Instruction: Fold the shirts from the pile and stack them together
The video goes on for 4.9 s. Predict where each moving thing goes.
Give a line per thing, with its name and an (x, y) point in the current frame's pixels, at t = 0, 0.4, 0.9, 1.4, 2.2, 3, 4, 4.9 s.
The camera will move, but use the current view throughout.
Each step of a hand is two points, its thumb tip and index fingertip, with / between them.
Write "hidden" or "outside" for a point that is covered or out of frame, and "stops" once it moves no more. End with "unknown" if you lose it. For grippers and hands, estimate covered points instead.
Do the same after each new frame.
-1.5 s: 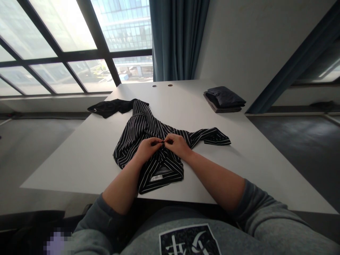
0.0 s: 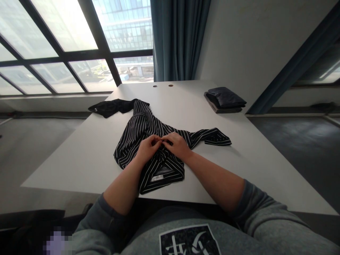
black shirt with white stripes: (156, 132) (158, 133) (157, 134) (157, 131) (162, 139) stops
left hand: (161, 142)/(161, 141) (156, 138)/(156, 139) (153, 143)/(153, 144) (159, 142)/(161, 139) (160, 136)/(161, 136) (164, 134)/(161, 137) (164, 134)/(163, 135) (165, 131)/(164, 134)
right hand: (164, 142)/(161, 142) (164, 147)/(161, 148) (166, 145)/(161, 144) (168, 146)/(162, 146) (170, 138)/(168, 137) (166, 133)/(165, 133) (166, 132)/(164, 132) (167, 132)/(168, 133)

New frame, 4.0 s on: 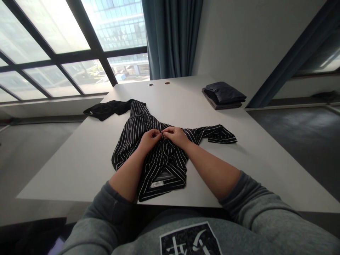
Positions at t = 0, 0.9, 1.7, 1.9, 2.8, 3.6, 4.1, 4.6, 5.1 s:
left hand: (162, 135)/(160, 136) (163, 132)/(162, 135) (162, 134)/(162, 136) (162, 134)/(161, 136) (163, 142)/(162, 144) (158, 135)/(156, 140) (158, 135)/(157, 135) (152, 134)/(150, 135) (152, 130)/(151, 133)

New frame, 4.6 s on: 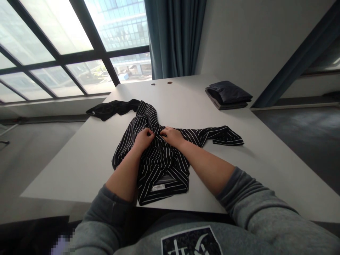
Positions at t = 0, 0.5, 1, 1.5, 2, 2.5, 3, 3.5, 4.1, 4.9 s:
left hand: (153, 135)/(152, 136) (153, 131)/(153, 133) (150, 134)/(146, 137) (150, 135)/(150, 132) (155, 128)/(154, 125) (158, 131)/(157, 128) (160, 131)/(159, 132) (160, 133)/(157, 128) (159, 130)/(157, 129) (159, 133)/(157, 131)
right hand: (161, 136)/(160, 135) (161, 135)/(160, 136) (164, 133)/(166, 133) (165, 131)/(165, 132) (161, 129)/(159, 128) (160, 130)/(160, 127) (159, 131)/(160, 129) (161, 130)/(160, 130) (163, 128)/(162, 129) (158, 129)/(160, 131)

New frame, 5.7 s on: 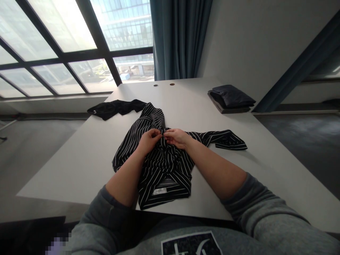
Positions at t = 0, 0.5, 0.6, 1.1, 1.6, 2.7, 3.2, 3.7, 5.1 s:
black shirt with white stripes: (160, 147) (160, 147) (160, 147) (160, 147) (160, 146) (158, 145) (149, 147) (149, 149) hidden
left hand: (162, 136)/(160, 136) (161, 134)/(162, 135) (161, 133)/(161, 135) (162, 132)/(161, 136) (161, 131)/(159, 136) (138, 136)/(131, 133) (110, 149)/(105, 148) (112, 174)/(115, 172) unknown
right hand: (161, 135)/(165, 134) (161, 135)/(163, 136) (161, 135)/(163, 136) (162, 133)/(162, 133) (162, 131)/(162, 131) (180, 132)/(178, 131) (187, 153)/(182, 148) (198, 147)/(194, 147) unknown

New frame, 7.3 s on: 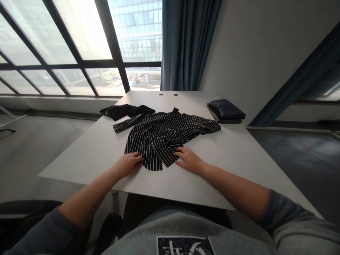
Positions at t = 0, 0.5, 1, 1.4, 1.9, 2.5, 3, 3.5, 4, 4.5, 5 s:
black shirt with white stripes: (159, 136) (170, 128) (168, 161) (169, 162) (174, 177) (171, 173) (172, 175) (172, 175) (172, 172) stops
left hand: (141, 165)/(144, 162) (121, 125)/(123, 124) (145, 182)/(149, 178) (152, 191)/(159, 174) (153, 164)/(154, 166) (164, 134)/(164, 133) (163, 132)/(162, 131) (163, 134)/(162, 131) (161, 132)/(162, 130) (166, 132)/(163, 134) (164, 131)/(158, 132)
right hand: (177, 161)/(174, 155) (192, 103)/(194, 106) (191, 174)/(185, 170) (194, 187)/(189, 169) (197, 174)/(193, 172) (179, 137)/(175, 135) (177, 132)/(179, 128) (178, 132)/(178, 132) (177, 131)/(175, 125) (181, 138)/(182, 136) (179, 134)/(184, 132)

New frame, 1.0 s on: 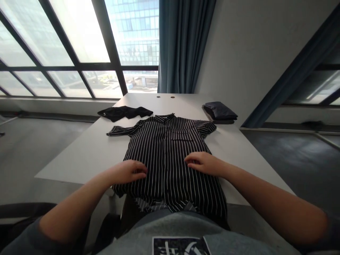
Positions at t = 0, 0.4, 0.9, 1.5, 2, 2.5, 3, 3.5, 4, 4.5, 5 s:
black shirt with white stripes: (166, 159) (167, 161) (172, 174) (169, 172) (170, 173) (170, 173) (170, 170) (170, 170) (172, 168) stops
left hand: (144, 179)/(148, 176) (151, 189)/(157, 172) (152, 162)/(152, 164) (162, 134)/(162, 133) (161, 132)/(160, 132) (161, 134)/(160, 131) (159, 133)/(160, 131) (164, 132)/(162, 134) (162, 131)/(156, 132) (159, 125)/(156, 125) (158, 126)/(156, 126)
right hand: (188, 171)/(183, 167) (191, 184)/(186, 167) (194, 171)/(190, 169) (176, 137)/(173, 135) (175, 132)/(176, 128) (175, 133)/(175, 133) (174, 131)/(172, 125) (178, 137)/(179, 136) (177, 133)/(181, 132) (178, 123)/(180, 124) (178, 124)/(178, 124)

